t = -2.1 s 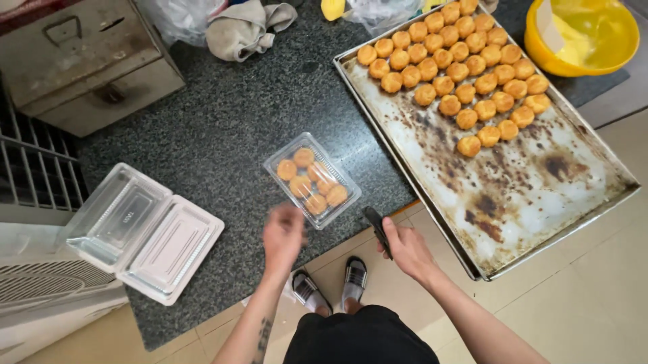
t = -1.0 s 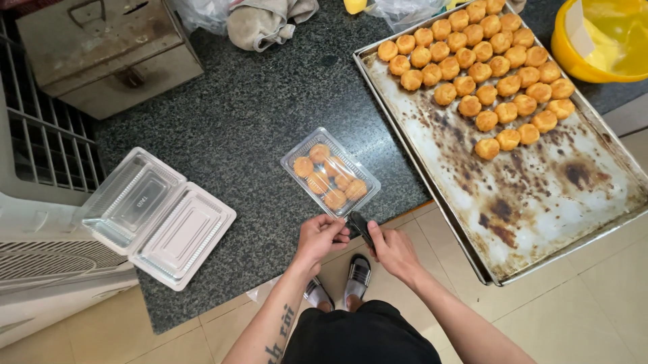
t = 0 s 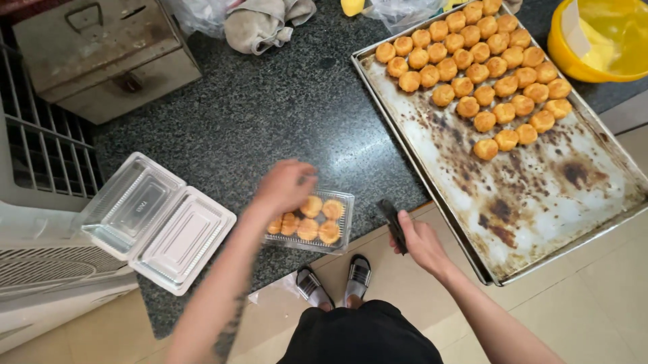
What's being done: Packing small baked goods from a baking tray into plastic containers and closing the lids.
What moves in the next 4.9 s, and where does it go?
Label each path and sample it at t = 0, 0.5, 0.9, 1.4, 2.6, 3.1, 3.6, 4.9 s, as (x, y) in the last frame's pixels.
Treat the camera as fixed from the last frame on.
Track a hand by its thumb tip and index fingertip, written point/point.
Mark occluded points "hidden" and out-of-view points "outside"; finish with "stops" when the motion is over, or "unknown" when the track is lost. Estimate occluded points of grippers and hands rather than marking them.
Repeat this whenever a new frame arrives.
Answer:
clear plastic box of pastries: (307, 220) (299, 221) (296, 223) (295, 223) (293, 204) (271, 157) (243, 94) (240, 93)
black stapler: (393, 224) (370, 235) (361, 233) (358, 234) (358, 183) (352, 164) (347, 150) (355, 155)
stack of open clamshell containers: (158, 222) (158, 222) (158, 222) (158, 222) (158, 222) (158, 222) (158, 222) (172, 222)
left hand: (316, 182)/(317, 176) (348, 208)/(348, 211) (349, 214)/(348, 217) (348, 213)/(347, 216) (265, 173)/(250, 189) (250, 153)/(243, 163) (233, 98)/(230, 113) (231, 247)/(224, 248)
right hand: (401, 210)/(390, 246) (374, 227)/(380, 254) (367, 228)/(377, 251) (363, 230)/(374, 251) (355, 193)/(371, 175) (349, 174)/(357, 153) (348, 160)/(354, 138) (251, 233)/(244, 224)

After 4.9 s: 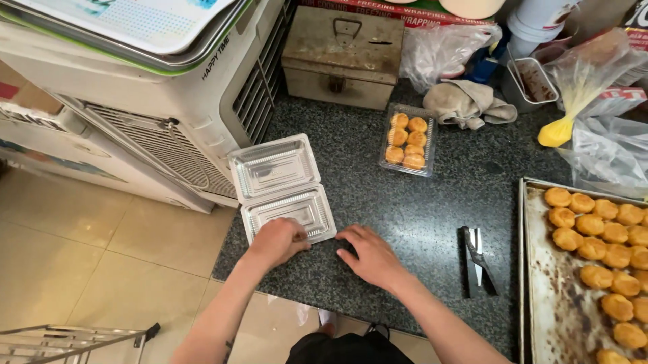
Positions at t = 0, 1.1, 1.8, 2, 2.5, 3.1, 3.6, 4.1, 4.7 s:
black stapler: (476, 261) (476, 261) (497, 267) (495, 271) (499, 272) stops
clear plastic clamshell container: hidden (359, 207) (440, 252) (434, 251) (444, 246) stops
round golden pastry: (612, 359) (612, 359) (612, 359) (612, 359) (612, 359) (605, 359) (511, 240) (427, 218) (430, 220)
round golden pastry: outside outside outside outside outside outside (579, 315) (446, 233) (449, 235)
left hand: (310, 246)/(304, 242) (287, 177)/(292, 189) (411, 307)/(426, 307) (411, 305)/(411, 301) (542, 300)/(544, 293) outside/(606, 351) (506, 253)/(514, 227) (425, 228)/(434, 215) (441, 226)/(444, 212)
right hand: (340, 251)/(337, 239) (415, 231)/(419, 221) (477, 281)/(502, 268) (474, 285)/(504, 275) (610, 363)/outside outside/(630, 358) (575, 316)/(582, 313) (435, 234)/(441, 230) (439, 232)/(451, 220)

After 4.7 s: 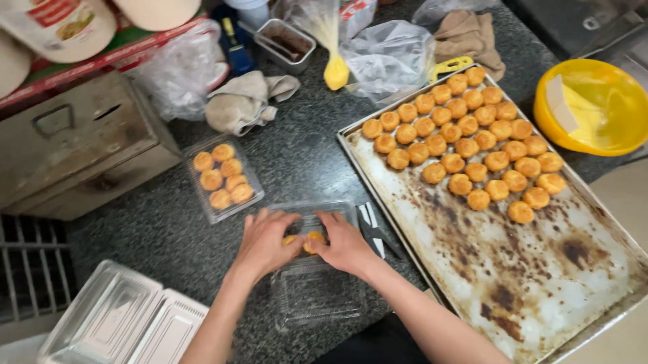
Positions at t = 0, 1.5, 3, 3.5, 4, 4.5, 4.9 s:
round golden pastry: (434, 173) (305, 208) (281, 224) stops
round golden pastry: (460, 184) (383, 203) (328, 240) stops
round golden pastry: (478, 199) (478, 199) (465, 208) (316, 214) (307, 219) (298, 223) (298, 223)
round golden pastry: (520, 211) (520, 211) (508, 221) (435, 214) (425, 214) (484, 221) (482, 217)
round golden pastry: (453, 163) (453, 163) (453, 163) (453, 163) (453, 163) (446, 172) (441, 178)
left hand: (302, 240)/(300, 221) (312, 215)/(296, 192) (472, 219)/(469, 199) (328, 223)/(317, 203) (334, 210)/(325, 201) (457, 172)/(467, 163) (438, 190)/(444, 171)
right hand: (309, 241)/(315, 216) (377, 212)/(383, 188) (494, 228)/(515, 208) (431, 214)/(436, 199) (421, 225)/(425, 204) (485, 223)/(487, 209) (478, 223)/(483, 207)

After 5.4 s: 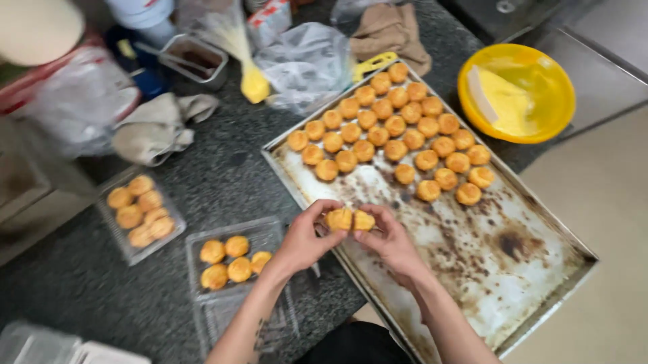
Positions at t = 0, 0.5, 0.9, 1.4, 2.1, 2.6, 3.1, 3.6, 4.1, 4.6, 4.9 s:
black stapler: hidden hidden hidden hidden (297, 247) (314, 278) (324, 332) outside outside outside outside
clear plastic clamshell container: (241, 286) (241, 286) (241, 286) (241, 286) (239, 292) (228, 297) outside (226, 360) (247, 361) (248, 361) (224, 350)
round golden pastry: (214, 277) (214, 277) (214, 277) (214, 277) (214, 277) (212, 266) (194, 329) hidden hidden hidden (205, 318)
round golden pastry: (240, 269) (240, 269) (240, 269) (240, 269) (240, 269) (234, 271) outside hidden hidden hidden (220, 343)
round golden pastry: (213, 251) (213, 251) (213, 251) (213, 251) (213, 251) (215, 242) (223, 324) (248, 314) (274, 320) (272, 319) (229, 295)
round golden pastry: (261, 263) (261, 263) (261, 263) (261, 263) (261, 263) (257, 271) hidden hidden hidden hidden (235, 362)
round golden pastry: (237, 246) (237, 246) (237, 246) (237, 246) (237, 246) (239, 240) (221, 342) (244, 330) (268, 332) (253, 315) (245, 305)
round golden pastry: (363, 220) (289, 242) (278, 234) (266, 239) (266, 238) (269, 246) outside hidden hidden hidden (262, 344)
round golden pastry: (339, 219) (266, 248) (256, 241) (250, 242) (250, 242) (254, 244) outside hidden hidden hidden (255, 329)
left hand: (344, 236)/(340, 206) (269, 263)/(262, 234) (253, 256)/(240, 213) (247, 259)/(245, 231) (261, 326)/(262, 311) (219, 363)/(225, 358) outside/(122, 361) outside/(226, 339) outside/(254, 336) outside/(254, 336) outside/(187, 342)
right hand: (355, 235)/(362, 207) (282, 257)/(287, 229) (279, 248)/(275, 219) (268, 254)/(267, 236) (300, 266)/(311, 235) (320, 260)/(309, 274) (332, 296)/(309, 328) (311, 357)/outside outside outside outside

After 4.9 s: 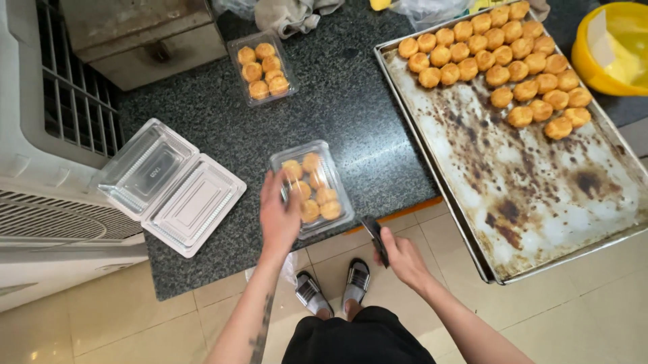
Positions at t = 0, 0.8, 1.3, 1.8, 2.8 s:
black stapler: (376, 240) (348, 242) (344, 238) (388, 238) (370, 232)
clear plastic clamshell container: (311, 188) (315, 184) (315, 183) (315, 201) (298, 221)
round golden pastry: (291, 171) (290, 175) (290, 176) (309, 176) hidden
round golden pastry: (312, 162) (307, 161) (306, 161) (331, 182) hidden
round golden pastry: (309, 210) (321, 206) (321, 206) (297, 219) hidden
round golden pastry: (319, 179) (319, 175) (318, 175) (325, 201) hidden
round golden pastry: (330, 209) (343, 197) (341, 196) (315, 233) hidden
round golden pastry: (326, 196) (332, 186) (332, 186) (320, 218) hidden
left hand: (297, 193)/(285, 170) (326, 231)/(327, 235) (325, 232)/(327, 235) (276, 236)/(277, 240) (350, 203)/(347, 205)
right hand: (385, 226)/(377, 261) (353, 235)/(356, 266) (350, 232)/(356, 265) (394, 225)/(386, 258) (377, 221)/(381, 250)

